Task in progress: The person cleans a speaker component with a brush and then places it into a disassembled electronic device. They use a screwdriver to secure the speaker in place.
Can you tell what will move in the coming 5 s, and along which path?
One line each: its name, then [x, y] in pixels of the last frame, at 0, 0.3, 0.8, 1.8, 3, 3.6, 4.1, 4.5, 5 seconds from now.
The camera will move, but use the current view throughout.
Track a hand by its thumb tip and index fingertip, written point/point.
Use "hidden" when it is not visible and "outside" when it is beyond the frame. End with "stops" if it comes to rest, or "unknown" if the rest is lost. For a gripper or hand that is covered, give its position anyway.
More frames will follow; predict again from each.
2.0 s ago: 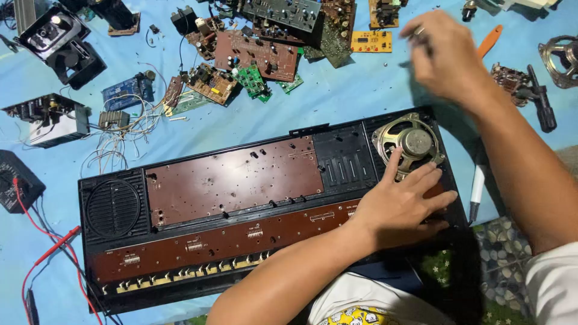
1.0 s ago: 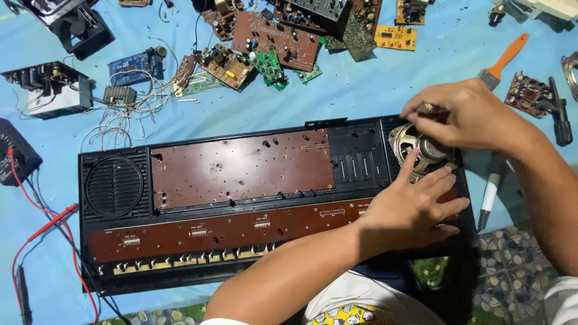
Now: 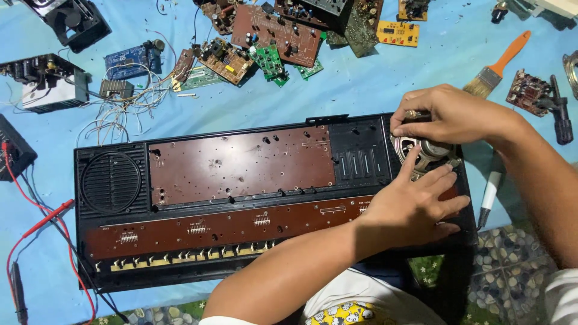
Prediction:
clear-handled screwdriver: [415, 116] [412, 114] [413, 113] [457, 70] [438, 114] [440, 112] [441, 112] [440, 113] [430, 119]
right hand: [402, 134]/[399, 132] [399, 135]/[397, 134] [398, 136]/[398, 133] [450, 83]/[435, 75] [447, 105]/[445, 94] [447, 102]/[447, 93] [446, 99]/[464, 68] [422, 112]/[438, 103] [423, 123]/[429, 112]

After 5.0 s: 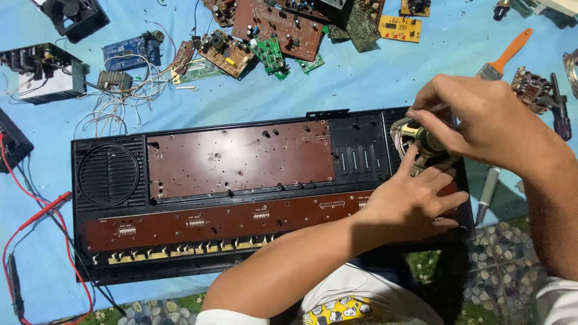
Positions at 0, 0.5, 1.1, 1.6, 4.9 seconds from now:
black keyboard casing with circuit boards: [271, 193] [271, 193] [271, 193] [271, 193] [305, 160]
left hand: [452, 223]/[462, 192] [449, 223]/[460, 193] [450, 221]/[460, 191] [450, 222]/[460, 191] [137, 258]/[122, 257]
right hand: [424, 116]/[430, 104] [421, 114]/[423, 90] [415, 109]/[433, 95] [409, 116]/[416, 101] [457, 107]/[471, 93]

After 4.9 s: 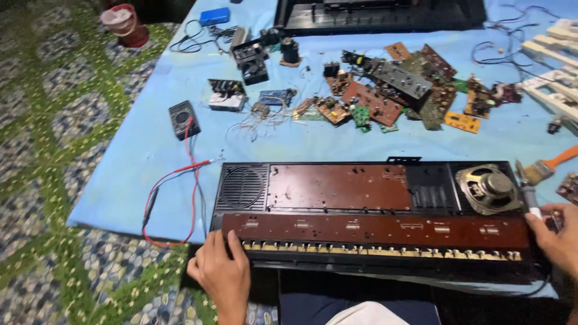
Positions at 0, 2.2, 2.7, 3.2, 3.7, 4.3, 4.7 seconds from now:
black keyboard casing with circuit boards: [372, 217] [359, 211] [363, 221] stops
left hand: [233, 236]/[223, 232] [219, 243]/[204, 226] [176, 179]/[162, 172] [270, 128]/[270, 131] [295, 196]/[301, 198] [278, 211]/[280, 214] [268, 222]/[270, 224]

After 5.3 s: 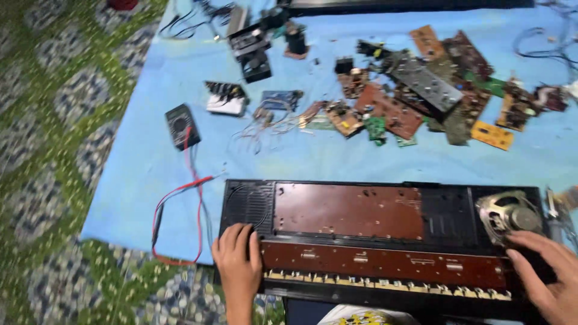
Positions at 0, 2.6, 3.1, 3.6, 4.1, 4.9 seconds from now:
round metal speaker: hidden outside [436, 215] [381, 212] [410, 191] [459, 233]
grey cleaning cloth: hidden outside outside outside outside [523, 233]
left hand: [256, 237]/[250, 228] [250, 222]/[246, 208] [406, 225]/[421, 203] [349, 202]/[376, 212] [373, 182]/[394, 194] [441, 217]/[440, 234]
right hand: [514, 258]/[517, 242] outside [434, 236]/[452, 207] outside outside [474, 196]/[449, 188]

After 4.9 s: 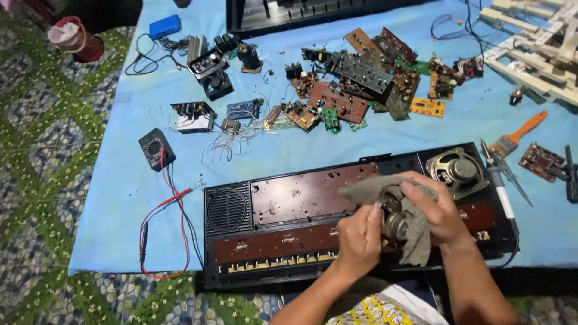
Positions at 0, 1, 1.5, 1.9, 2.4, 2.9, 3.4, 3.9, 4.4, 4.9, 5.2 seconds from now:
orange-handled paintbrush: [515, 137] [515, 137] [515, 137] [515, 137] [515, 137] [538, 106] [345, 125] [286, 90] [274, 105] [308, 108] [310, 103]
round metal speaker: [394, 222] [338, 185] [296, 203] [310, 204] [307, 207] [328, 190] [319, 146] [287, 111] [267, 114] [284, 115] [288, 121]
grey cleaning cloth: [397, 206] [366, 202] outside outside outside outside outside hidden hidden hidden hidden
left hand: [376, 210]/[380, 226] [312, 193]/[339, 198] [264, 210]/[286, 201] [278, 210]/[304, 212] [274, 213]/[300, 212] [300, 190]/[323, 189] [296, 141]/[313, 150] [263, 112]/[283, 121] [244, 120]/[266, 126] [255, 117]/[277, 124] [269, 112]/[281, 119]
right hand: [407, 189]/[388, 184] [361, 231]/[371, 228] outside [485, 186]/[503, 174] [527, 143]/[535, 135] [533, 101]/[542, 105] [375, 107]/[371, 110] [301, 77]/[312, 92] [292, 98]/[313, 112] [303, 106]/[304, 98] [306, 108]/[302, 103]

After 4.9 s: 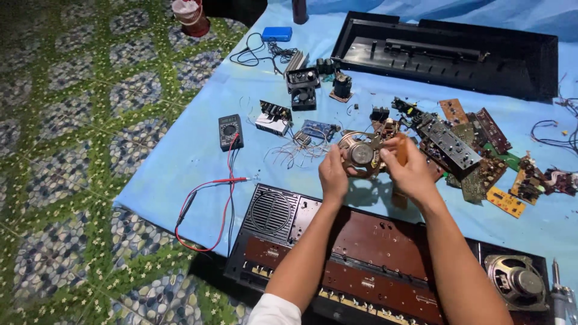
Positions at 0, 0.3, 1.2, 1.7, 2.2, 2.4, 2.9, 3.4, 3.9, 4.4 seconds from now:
orange-handled paintbrush: [400, 162] [405, 159] [416, 145] [427, 149] [388, 166] [371, 178] [386, 160] [379, 169] [396, 154] [384, 159]
round metal speaker: [360, 153] [363, 162] [366, 161] [357, 161] [340, 155] [336, 153] [338, 154] [339, 154] [341, 153] [349, 154]
left hand: [333, 146]/[350, 159] [350, 147]/[358, 157] [343, 153]/[347, 176] [324, 152]/[339, 181] [307, 153]/[333, 154] [304, 155]/[329, 161] [309, 154]/[333, 162] [307, 151]/[333, 162] [313, 150]/[333, 162] [325, 150]/[340, 164]
right hand: [383, 152]/[386, 145] [386, 156]/[383, 150] [436, 127]/[424, 140] [440, 130]/[430, 143] [386, 168]/[380, 161] [374, 177]/[369, 175] [386, 155]/[386, 150] [394, 163]/[386, 165] [410, 144]/[401, 146] [394, 147]/[393, 147]

